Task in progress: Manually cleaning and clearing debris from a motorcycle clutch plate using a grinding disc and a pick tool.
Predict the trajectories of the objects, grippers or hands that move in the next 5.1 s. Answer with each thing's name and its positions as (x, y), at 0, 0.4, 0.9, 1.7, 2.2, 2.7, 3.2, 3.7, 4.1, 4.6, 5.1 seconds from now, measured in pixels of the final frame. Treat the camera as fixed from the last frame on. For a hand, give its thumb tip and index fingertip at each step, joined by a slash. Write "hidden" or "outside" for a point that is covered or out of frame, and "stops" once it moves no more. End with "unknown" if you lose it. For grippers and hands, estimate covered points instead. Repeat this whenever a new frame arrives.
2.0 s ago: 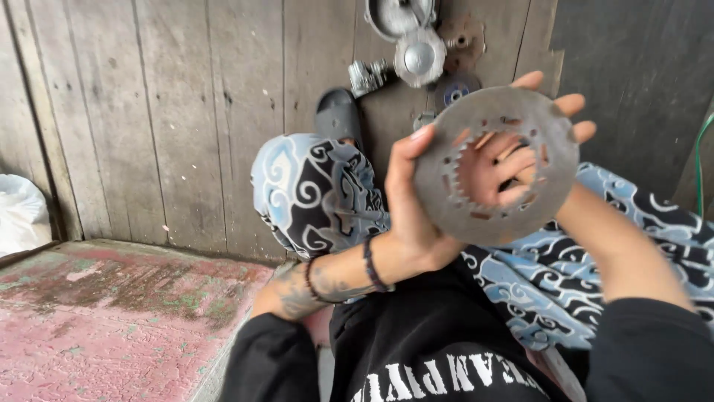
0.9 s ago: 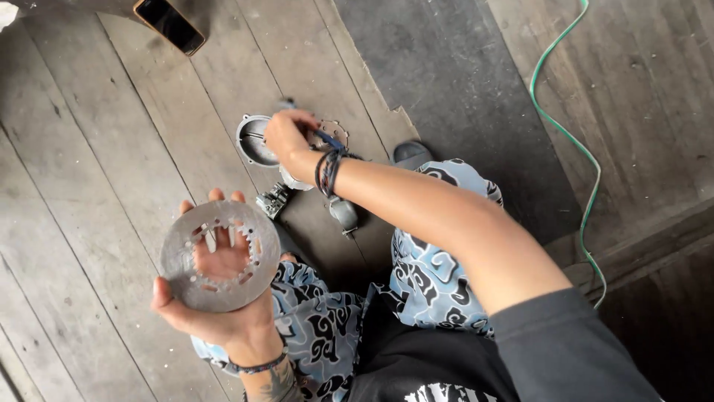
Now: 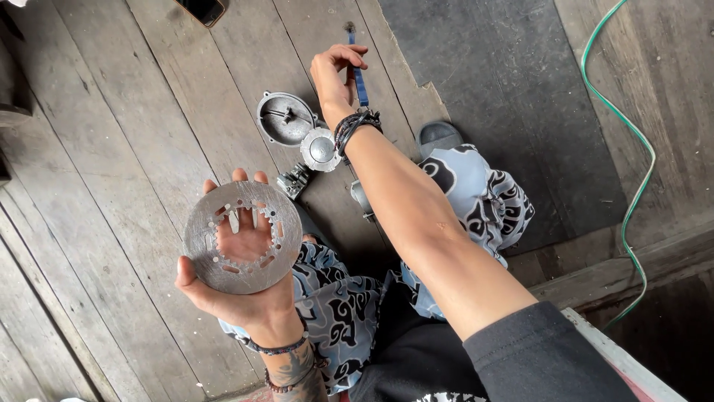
steel clutch plate ring: (242, 237) (246, 246) (235, 250) (242, 262) (238, 280) (238, 282) (238, 286) (245, 284) (248, 279) (246, 269) (251, 264)
blue-handled wire brush: (357, 70) (366, 67) (336, 86) (345, 235) (344, 239) (339, 204) (343, 222) (357, 251) (354, 251) (346, 215) (338, 242)
left hand: (185, 261)/(212, 181) (191, 273)/(213, 194) (178, 277)/(200, 196) (192, 303)/(198, 213) (191, 327)/(200, 221) (192, 324)/(197, 223) (185, 329)/(204, 223) (193, 331)/(215, 219) (195, 326)/(219, 215) (194, 305)/(209, 214) (209, 302)/(204, 221)
right hand: (359, 58)/(368, 52) (375, 67)/(384, 61) (329, 83)/(330, 80) (317, 268)/(331, 245) (311, 265)/(329, 247) (309, 244)/(325, 229) (306, 252)/(325, 237) (320, 273)/(343, 256) (319, 274)/(340, 256) (311, 247)/(331, 233) (308, 273)/(322, 258)

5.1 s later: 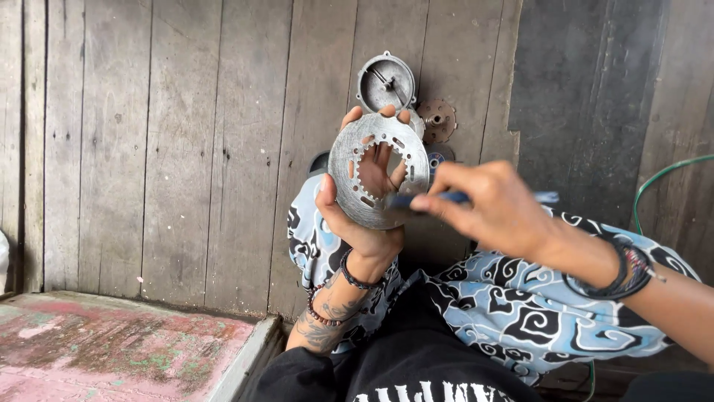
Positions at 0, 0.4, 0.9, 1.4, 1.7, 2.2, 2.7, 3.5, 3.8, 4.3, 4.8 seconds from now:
steel clutch plate ring: (379, 171) (387, 174) (410, 182) (414, 186) (418, 186) (420, 187) (415, 179) (417, 187) (417, 186) (422, 178) (418, 184)
blue-handled wire brush: (469, 200) (465, 204) (457, 199) (453, 208) (458, 204) (474, 177) (479, 209) (500, 161) (492, 160) (463, 213) (520, 210)
left hand: (329, 180)/(356, 107) (335, 178)/(372, 112) (341, 177)/(416, 114) (370, 189)/(430, 120) (369, 189)/(433, 121) (372, 185)/(436, 120) (368, 170)/(414, 119) (374, 196)/(418, 119) (374, 194)/(418, 119) (361, 178)/(430, 114) (360, 187)/(430, 123)
right hand: (420, 211)/(437, 206) (416, 221)/(437, 213) (407, 216)/(431, 209) (411, 212)/(432, 203) (414, 208)/(438, 198) (423, 186)/(451, 180) (429, 228)/(451, 217) (448, 159)/(476, 157) (442, 159)/(469, 156) (413, 225)/(440, 218) (468, 222)/(489, 212)

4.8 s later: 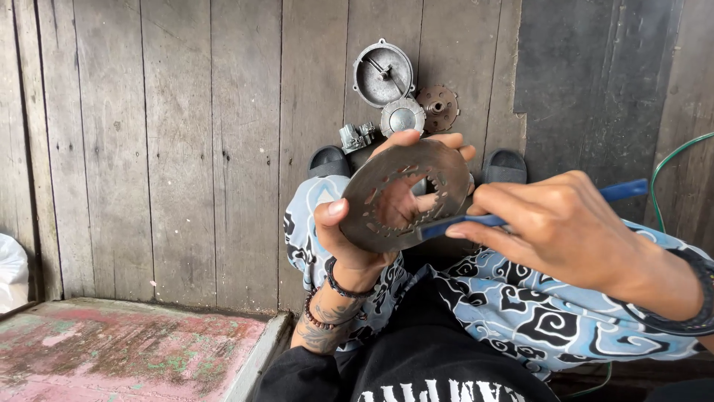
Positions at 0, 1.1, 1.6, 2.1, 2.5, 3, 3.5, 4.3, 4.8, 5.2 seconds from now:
steel clutch plate ring: (405, 195) (407, 194) (415, 189) (418, 192) (440, 183) (436, 181) (424, 185) (394, 178) (406, 184) (397, 181)
blue-handled wire brush: (515, 216) (550, 176) (512, 169) (506, 207) (521, 167) (505, 144) (472, 204) (507, 228) (484, 238) (492, 222)
left hand: (344, 203)/(416, 130) (354, 219)/(423, 133) (366, 174)/(428, 119) (356, 164)/(415, 118) (367, 168)/(444, 142) (384, 170)/(444, 127) (380, 173)/(420, 111) (334, 173)/(379, 113) (351, 175)/(394, 116) (343, 182)/(387, 118)
right hand: (462, 229)/(483, 217) (477, 190)/(510, 181) (446, 177)/(477, 170) (470, 233)/(451, 199) (504, 154)/(501, 174) (480, 141)/(502, 142) (421, 207)/(451, 204) (447, 229)/(482, 227) (428, 248)/(462, 240) (432, 234)/(465, 230)

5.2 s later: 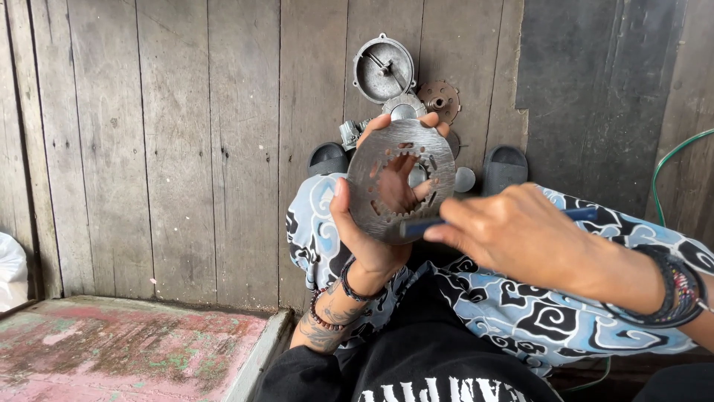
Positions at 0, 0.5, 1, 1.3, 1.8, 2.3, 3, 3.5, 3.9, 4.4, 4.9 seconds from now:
steel clutch plate ring: (400, 181) (396, 185) (397, 185) (407, 192) (409, 194) (407, 194) (407, 198) (425, 203) (421, 199) (421, 204) (407, 201)
blue-handled wire brush: (496, 222) (526, 195) (520, 203) (530, 196) (537, 185) (537, 193) (514, 177) (475, 198) (467, 238) (474, 232) (521, 206)
left hand: (345, 183)/(390, 116) (333, 182)/(387, 119) (332, 186)/(391, 124) (345, 194)/(410, 132) (354, 202)/(412, 133) (349, 201)/(409, 132) (353, 215)/(405, 140) (399, 231)/(439, 149) (383, 221)/(431, 148) (378, 215)/(432, 146) (349, 208)/(405, 141)
right hand: (436, 234)/(469, 230) (466, 198)/(501, 200) (464, 209)/(493, 202) (475, 192)/(510, 197) (475, 190)/(511, 193) (477, 202)/(510, 209) (464, 177)/(499, 181) (441, 205)/(464, 200) (417, 253)/(442, 243) (423, 250)/(450, 240) (458, 219)/(493, 216)

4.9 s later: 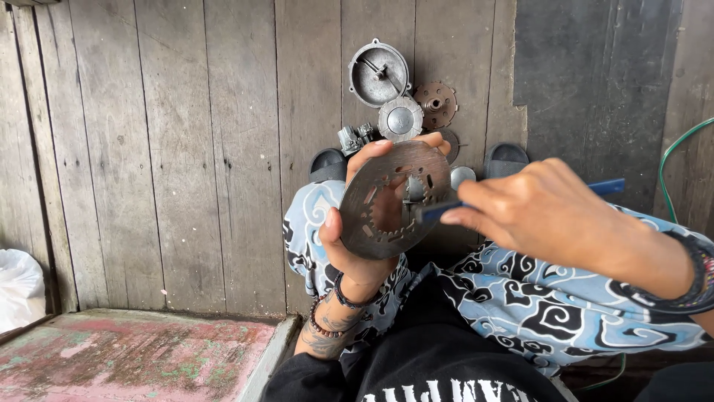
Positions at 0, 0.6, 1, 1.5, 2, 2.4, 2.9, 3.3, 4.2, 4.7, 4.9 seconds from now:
steel clutch plate ring: (395, 200) (411, 206) (430, 207) (417, 210) (421, 209) (500, 201) (560, 213) (507, 250) (505, 217) (499, 207) (490, 199)
blue-handled wire brush: (515, 201) (540, 170) (502, 172) (520, 168) (513, 243) (596, 207) (640, 205) (585, 233) (609, 243) (634, 220) (610, 222)
left hand: (337, 210)/(391, 141) (361, 214)/(425, 147) (397, 213)/(440, 136) (374, 207)/(424, 132) (351, 192)/(416, 117) (379, 215)/(372, 138) (442, 257)/(455, 201) (425, 306)/(471, 253) (475, 294)/(479, 259) (473, 284)/(471, 242) (472, 277)/(466, 203)
right hand: (453, 216)/(489, 211) (482, 174)/(526, 178) (457, 176)/(483, 174) (461, 169)/(492, 170) (460, 266)/(444, 224) (545, 249)/(521, 207) (689, 175)/(619, 186) (607, 192)/(586, 247) (540, 225)/(571, 236) (591, 207)/(651, 178) (579, 207)/(604, 200)

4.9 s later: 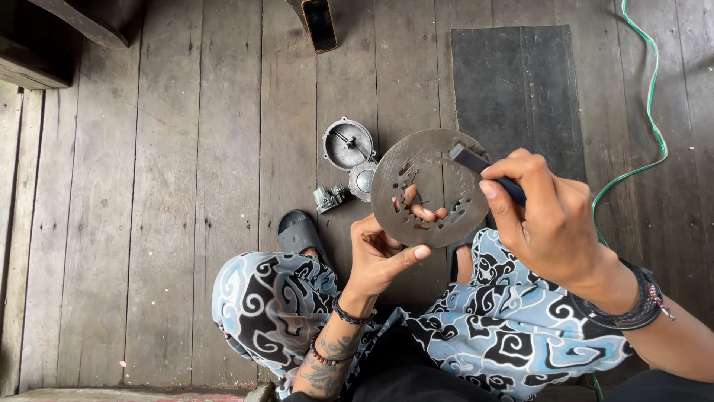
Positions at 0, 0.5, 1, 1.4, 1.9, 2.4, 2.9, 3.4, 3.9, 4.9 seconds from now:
steel clutch plate ring: (432, 189) (433, 192) (431, 189) (429, 195) (457, 227) (447, 232) (446, 233) (421, 227) (397, 260) (391, 253)
blue-handled wire brush: (508, 186) (486, 200) (491, 216) (549, 156) (527, 207) (520, 217) (521, 217) (497, 225) (473, 248) (505, 226)
left hand: (427, 255)/(415, 194) (438, 255)/(433, 229) (434, 247)/(428, 231) (416, 257)/(408, 206) (425, 285)/(430, 234) (392, 290)/(419, 229) (375, 279)/(416, 247) (341, 281)/(384, 170) (370, 342)/(378, 176) (370, 322)/(401, 180)
right hand: (488, 182)/(498, 169) (467, 195)/(445, 170) (469, 209)/(440, 185) (523, 160)/(525, 112) (529, 190)/(477, 174) (512, 199)/(493, 214) (519, 218)/(479, 211) (494, 229)/(455, 213) (470, 254)/(432, 241) (464, 240)/(468, 226)

